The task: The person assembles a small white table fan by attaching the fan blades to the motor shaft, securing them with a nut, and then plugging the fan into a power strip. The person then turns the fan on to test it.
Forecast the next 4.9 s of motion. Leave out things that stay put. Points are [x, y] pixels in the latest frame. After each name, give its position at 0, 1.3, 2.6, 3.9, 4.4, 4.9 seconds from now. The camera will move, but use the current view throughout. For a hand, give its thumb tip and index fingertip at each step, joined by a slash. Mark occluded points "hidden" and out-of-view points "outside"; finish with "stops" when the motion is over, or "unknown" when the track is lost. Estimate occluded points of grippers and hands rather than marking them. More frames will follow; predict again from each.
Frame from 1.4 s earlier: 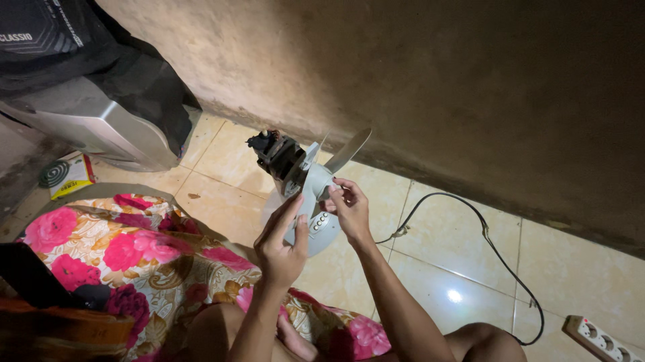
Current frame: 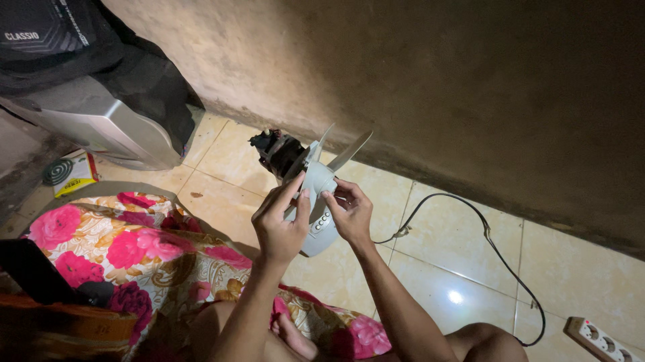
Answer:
left hand: [304, 191]/[300, 174] [288, 239]/[279, 227] [292, 242]/[284, 236] [306, 205]/[299, 193] [293, 240]/[287, 232] [295, 243]/[288, 238]
right hand: [325, 195]/[334, 180] [331, 189]/[335, 180] [341, 174]/[341, 178] stops

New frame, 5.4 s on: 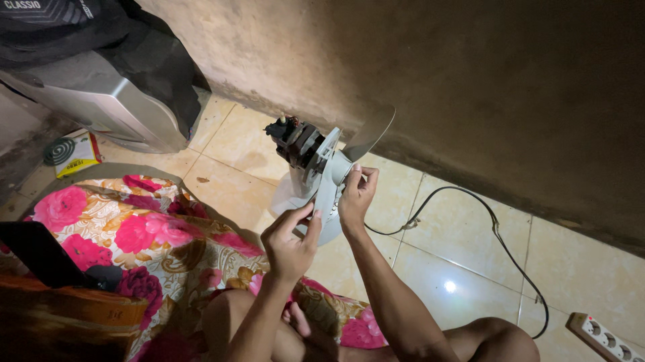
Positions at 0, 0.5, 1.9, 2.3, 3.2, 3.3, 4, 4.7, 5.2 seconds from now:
left hand: [316, 213]/[310, 203] [324, 202]/[318, 190] [333, 186]/[326, 173] [337, 184]/[329, 170] [333, 186]/[326, 173] [321, 203]/[314, 191] [322, 203]/[316, 194] [330, 190]/[324, 180] [336, 181]/[331, 170]

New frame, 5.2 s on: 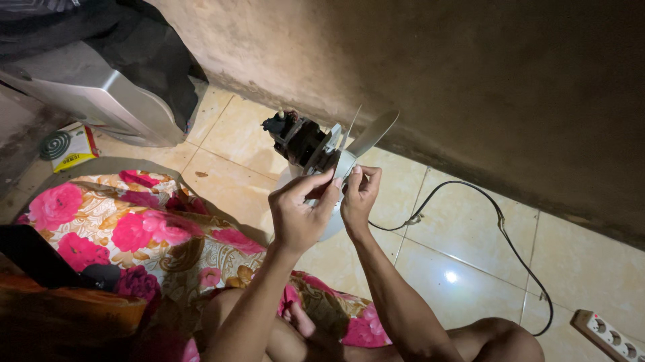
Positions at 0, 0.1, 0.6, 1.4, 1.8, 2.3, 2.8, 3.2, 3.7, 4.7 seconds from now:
white plastic fan blade: [345, 163] [345, 163] [344, 162] [336, 163] [332, 146] [332, 146] [332, 146] hidden hidden hidden
black power plug with cord: hidden hidden hidden hidden [531, 343] [531, 343] [531, 343] [531, 343] [542, 337] [616, 326]
left hand: [336, 182]/[331, 170] [337, 180]/[332, 168] [338, 173]/[333, 160] [354, 234]/[339, 208] [426, 239]/[420, 216] [483, 239]/[477, 222] [565, 279]/[560, 262] [587, 306]/[581, 291] [519, 341]/[525, 323] [527, 344]/[526, 315]
right hand: [356, 169]/[356, 173] [357, 169]/[357, 174] [355, 170]/[356, 174] [365, 188]/[376, 170] [407, 214]/[418, 192] [476, 242]/[482, 227] [559, 279]/[566, 267] [593, 309]/[601, 300] [538, 333]/[554, 349] [587, 322]/[596, 322]

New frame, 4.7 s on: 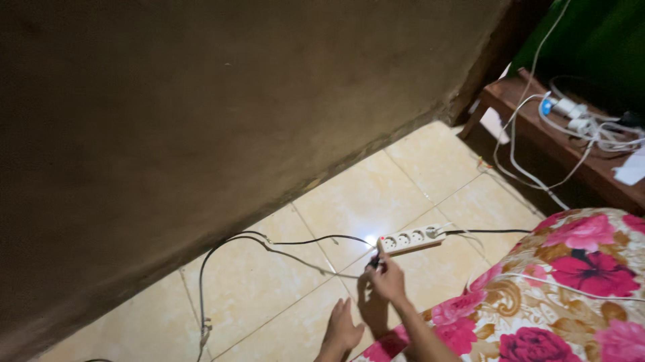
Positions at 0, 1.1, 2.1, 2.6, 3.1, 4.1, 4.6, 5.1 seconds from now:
black power plug with cord: [375, 262] [390, 237] [383, 244] [380, 243] [384, 243] [384, 259] [384, 259] hidden
left hand: [363, 324]/[346, 297] [364, 290]/[360, 274] [378, 253]/[373, 236] [373, 258]/[368, 241] [382, 291]/[361, 264] outside outside outside
right hand: [370, 267]/[375, 258] [397, 239]/[391, 229] [386, 249]/[383, 241] [382, 248]/[380, 244] [383, 247]/[382, 243] [361, 309]/[359, 285] outside/[247, 356] outside

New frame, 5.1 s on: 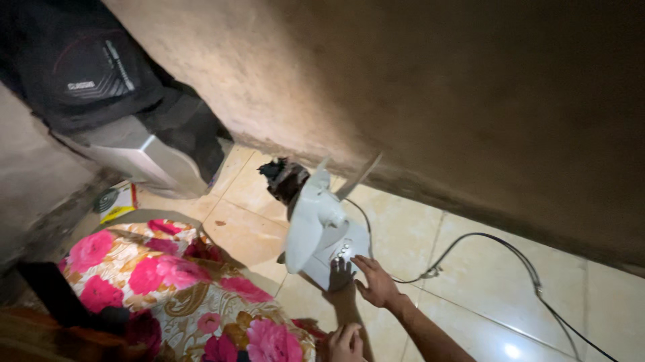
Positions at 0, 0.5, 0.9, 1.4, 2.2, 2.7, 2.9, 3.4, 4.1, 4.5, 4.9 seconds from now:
left hand: [357, 332]/[358, 326] [351, 329]/[352, 322] [340, 293]/[314, 276] [296, 263]/[282, 261] [330, 259]/[307, 257] [329, 250]/[305, 245] [331, 243]/[308, 239] [336, 252]/[309, 236] [338, 250]/[308, 233] [342, 254]/[312, 238] [339, 259]/[312, 244]
right hand: [357, 282]/[354, 258] [339, 283]/[338, 251] [348, 285]/[337, 252] [341, 283]/[339, 249] [338, 269]/[341, 238] [333, 254]/[339, 224] [333, 246]/[339, 218] [337, 241]/[340, 212] [339, 245]/[338, 212] [335, 246]/[338, 213] [335, 251]/[343, 219]

